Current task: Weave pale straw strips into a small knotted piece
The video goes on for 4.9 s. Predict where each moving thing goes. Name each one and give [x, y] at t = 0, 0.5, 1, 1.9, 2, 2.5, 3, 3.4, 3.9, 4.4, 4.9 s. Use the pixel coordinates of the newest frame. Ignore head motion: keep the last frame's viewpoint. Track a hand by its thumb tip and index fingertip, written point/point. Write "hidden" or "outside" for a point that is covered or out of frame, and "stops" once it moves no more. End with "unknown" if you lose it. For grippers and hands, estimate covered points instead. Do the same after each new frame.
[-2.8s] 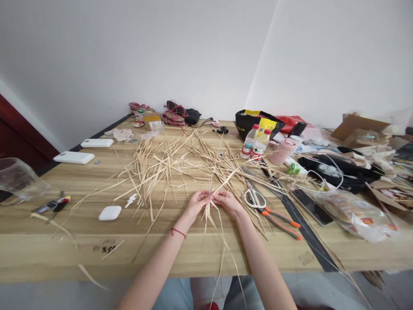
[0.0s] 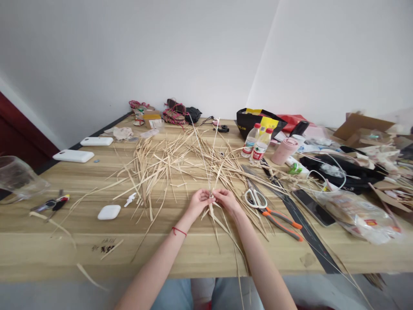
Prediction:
woven straw piece: [211, 200] [212, 199] [212, 197] [204, 199] [203, 199] [201, 195] [200, 192] [200, 192] [200, 193] [199, 192] [204, 194]
left hand: [215, 200]/[210, 195] [216, 202]/[210, 194] [214, 200]/[210, 192] [204, 192]/[201, 192] [203, 191]/[200, 191] [200, 188]/[196, 188] [197, 186]/[194, 187] [197, 185]/[194, 187] [199, 187]/[195, 187] [199, 186]/[195, 186] [202, 187]/[198, 187]
right hand: [214, 193]/[214, 194] [215, 193]/[213, 194] [216, 193]/[215, 192] [209, 202]/[207, 200] [208, 202]/[206, 200] [208, 203]/[201, 203] [206, 199]/[202, 198] [203, 200]/[198, 199] [203, 200]/[197, 199] [202, 199]/[197, 196] [206, 193]/[206, 192]

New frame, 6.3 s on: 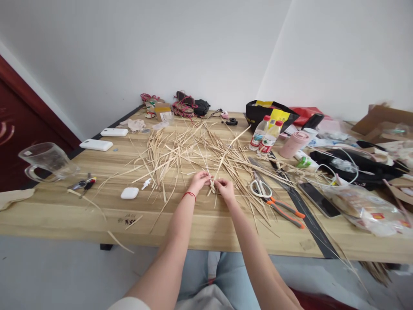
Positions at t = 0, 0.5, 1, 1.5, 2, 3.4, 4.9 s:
left hand: [212, 176]/[210, 176] [214, 176]/[213, 174] [215, 177]/[214, 175] [215, 175]/[211, 175] [217, 173]/[214, 172] [215, 170]/[215, 168] [212, 169]/[213, 167]
right hand: [215, 182]/[213, 184] [214, 180]/[214, 182] [216, 178]/[215, 179] [221, 176]/[220, 176] [219, 174]/[218, 176] [217, 179]/[216, 175] [216, 183]/[215, 178]

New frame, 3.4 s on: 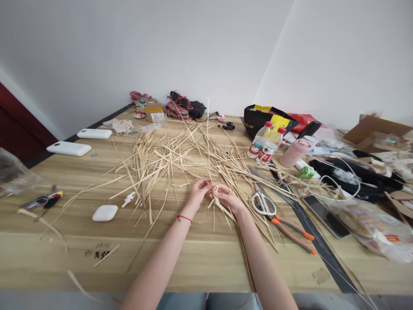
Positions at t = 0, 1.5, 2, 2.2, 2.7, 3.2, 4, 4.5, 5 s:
right hand: [216, 196]/[215, 190] [215, 201]/[214, 194] [217, 204]/[215, 196] [217, 203]/[216, 195] [219, 198]/[217, 192] [218, 198]/[220, 193] [212, 196]/[209, 187] [211, 198]/[206, 190] [212, 197]/[208, 194]

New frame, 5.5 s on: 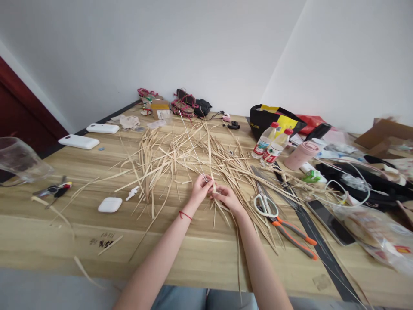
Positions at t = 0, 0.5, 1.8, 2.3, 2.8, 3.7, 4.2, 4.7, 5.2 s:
right hand: [213, 195]/[211, 192] [215, 191]/[216, 191] [216, 190]/[216, 189] [221, 186]/[222, 185] [219, 189]/[220, 187] [220, 188]/[222, 185] [219, 190]/[218, 187] stops

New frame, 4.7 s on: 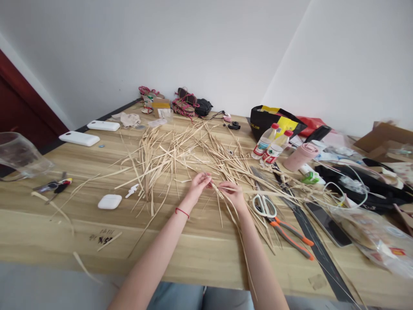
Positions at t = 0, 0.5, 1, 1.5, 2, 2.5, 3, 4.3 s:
left hand: [211, 179]/[210, 175] [212, 179]/[212, 173] [212, 179]/[212, 173] [213, 180]/[213, 173] [214, 181]/[214, 174] [215, 181]/[216, 175] [218, 186]/[214, 176] [213, 180]/[209, 179]

